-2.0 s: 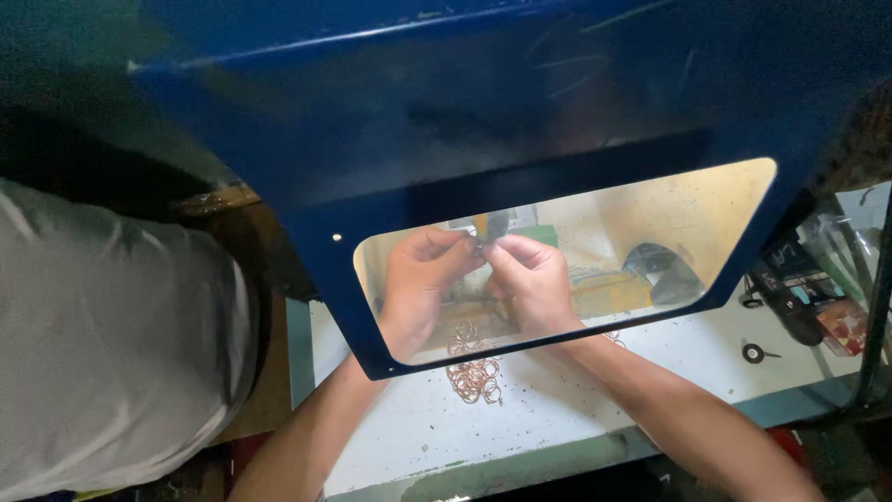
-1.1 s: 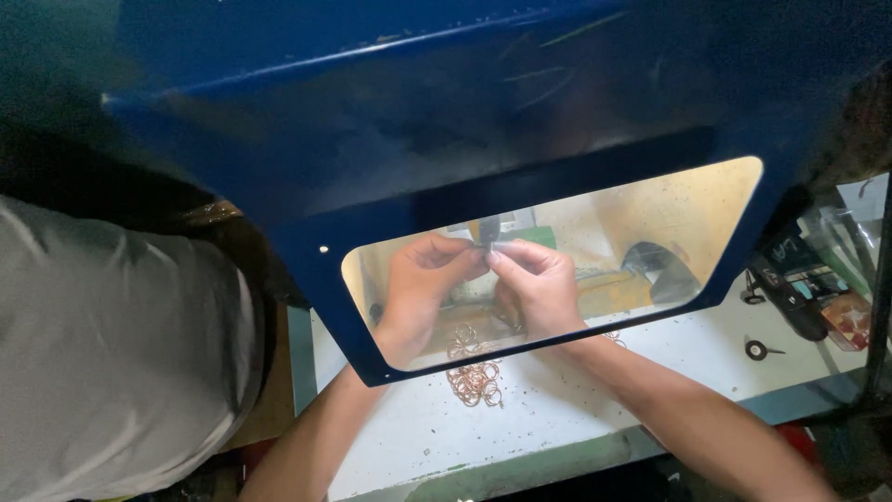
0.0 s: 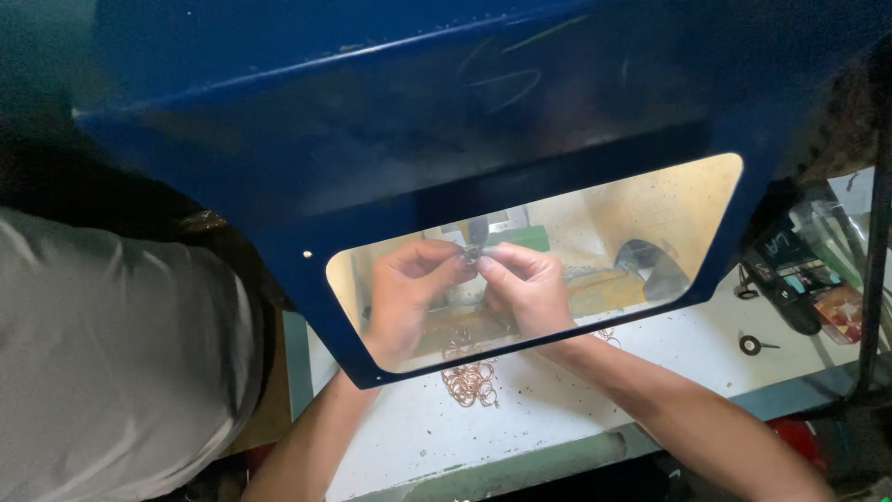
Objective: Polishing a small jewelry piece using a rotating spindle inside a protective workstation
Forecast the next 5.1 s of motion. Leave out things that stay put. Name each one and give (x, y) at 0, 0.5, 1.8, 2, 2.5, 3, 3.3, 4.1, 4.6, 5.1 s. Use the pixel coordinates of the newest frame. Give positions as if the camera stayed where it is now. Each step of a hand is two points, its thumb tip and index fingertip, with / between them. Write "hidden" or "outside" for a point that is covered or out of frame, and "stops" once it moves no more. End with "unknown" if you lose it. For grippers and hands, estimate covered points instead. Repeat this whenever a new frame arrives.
left hand: (468, 263)/(458, 254) (461, 255)/(448, 232) (474, 273)/(459, 253) (473, 272)/(462, 262) (468, 250)/(455, 239) (462, 256)/(445, 231) (468, 262)/(459, 248) (466, 243)/(453, 238) (468, 267)/(452, 253) (471, 266)/(453, 253)

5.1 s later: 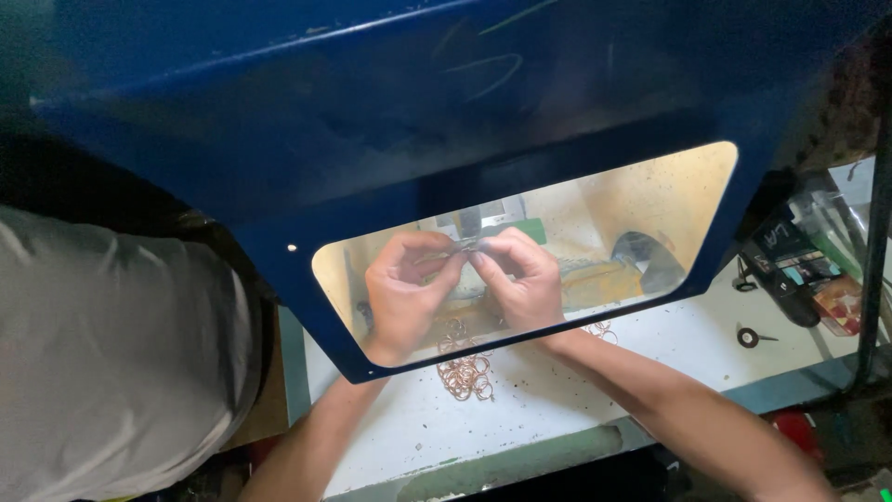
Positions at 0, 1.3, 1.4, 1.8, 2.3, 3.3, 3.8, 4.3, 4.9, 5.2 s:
left hand: (464, 257)/(445, 244) (456, 249)/(435, 235) (457, 255)/(436, 241) (464, 266)/(444, 254) (460, 245)/(434, 229) (454, 249)/(422, 240) (462, 245)/(441, 231) (462, 240)/(440, 228) (461, 232)/(441, 227) (461, 255)/(428, 235)

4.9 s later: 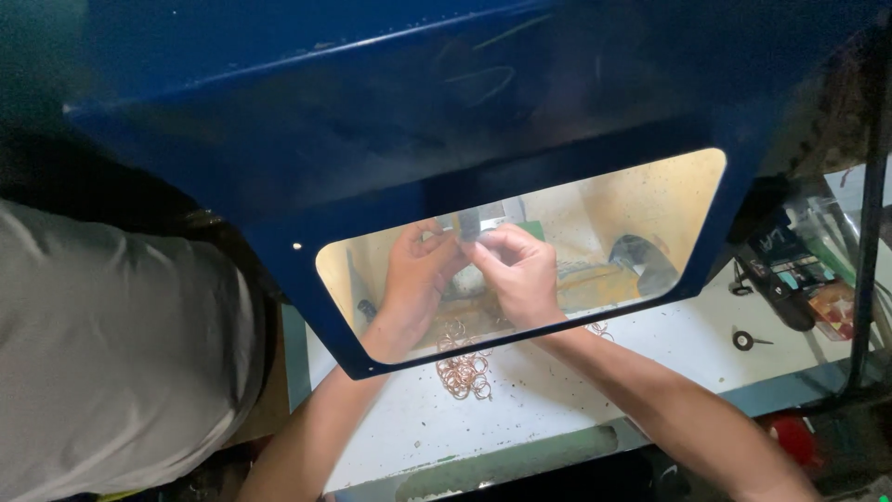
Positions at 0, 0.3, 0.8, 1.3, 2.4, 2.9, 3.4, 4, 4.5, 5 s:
left hand: (463, 235)/(443, 230) (462, 258)/(430, 238) (467, 259)/(438, 241) (458, 249)/(433, 230) (466, 254)/(460, 250) (463, 246)/(457, 239) (460, 254)/(456, 248) (469, 242)/(475, 245) (469, 244)/(473, 248) (471, 246)/(475, 254)

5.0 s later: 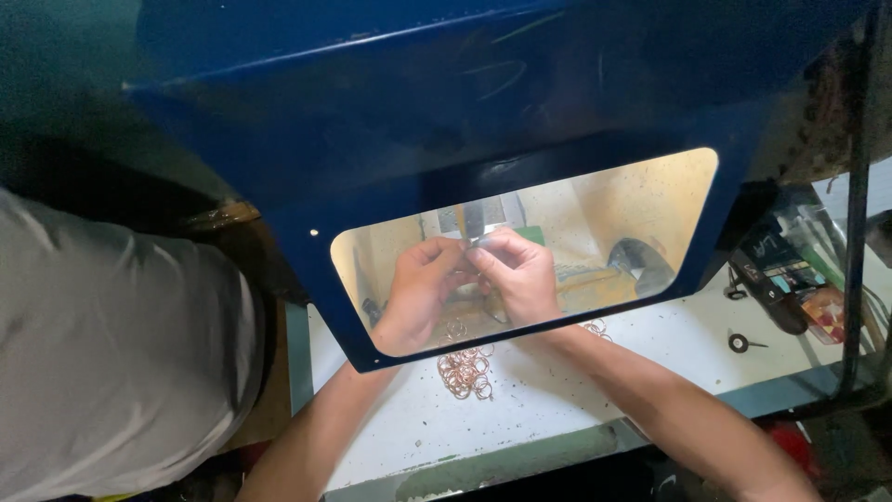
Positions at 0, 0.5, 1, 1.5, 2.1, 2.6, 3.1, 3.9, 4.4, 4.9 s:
left hand: (472, 244)/(476, 251) (473, 240)/(476, 247) (474, 239)/(476, 243) (459, 247)/(450, 238) (466, 239)/(452, 239) (469, 236)/(454, 237) (447, 236)/(441, 232) (436, 240)/(434, 236) (443, 244)/(438, 240) (451, 247)/(448, 241)
right hand: (468, 249)/(470, 251) (471, 247)/(470, 247) (471, 242)/(470, 244) (464, 253)/(466, 255) (465, 254)/(468, 253) (467, 249)/(469, 253) (476, 250)/(477, 245) (569, 321)/(569, 320) (484, 366)/(489, 351) (491, 323)/(480, 319)

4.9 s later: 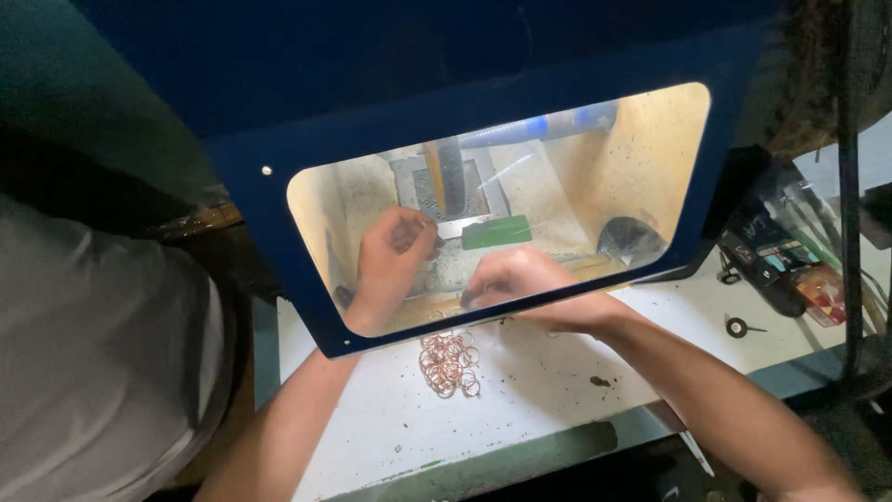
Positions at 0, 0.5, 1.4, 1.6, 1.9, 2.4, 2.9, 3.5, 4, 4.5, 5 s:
small metal ring: (464, 305) (459, 231) (448, 228) (453, 223) (451, 221) (450, 220) (452, 234) (447, 221) (446, 220) (447, 228) (449, 232)
left hand: (432, 228)/(428, 223) (453, 243)/(453, 228) (441, 222)/(440, 218) (449, 229)/(444, 220) (444, 226)/(441, 217) (443, 224)/(438, 211) (452, 243)/(440, 231) (440, 216)/(430, 204) (440, 216)/(427, 204) (448, 239)/(432, 227) (450, 237)/(444, 223)
right hand: (477, 305)/(464, 302) (460, 237)/(461, 230) (448, 219)/(443, 221) (449, 225)/(441, 223) (449, 225)/(439, 221) (446, 225)/(443, 228) (447, 239)/(446, 244) (448, 223)/(447, 229) (446, 225)/(448, 231) (440, 237)/(437, 241) (447, 239)/(441, 242)

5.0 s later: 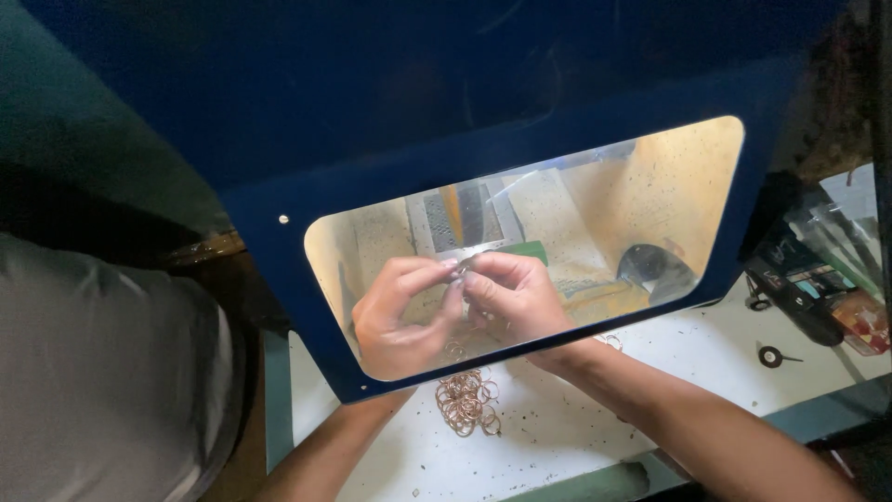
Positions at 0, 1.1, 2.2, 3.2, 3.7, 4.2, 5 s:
left hand: (463, 278)/(456, 266) (454, 264)/(449, 253) (460, 256)/(451, 255) (472, 293)/(456, 271) (462, 263)/(447, 250) (451, 256)/(433, 241) (463, 274)/(451, 261)
right hand: (458, 276)/(452, 279) (470, 266)/(463, 258) (471, 250)/(464, 247) (472, 282)/(464, 272) (476, 263)/(463, 258) (458, 264)/(454, 249) (473, 274)/(465, 265)

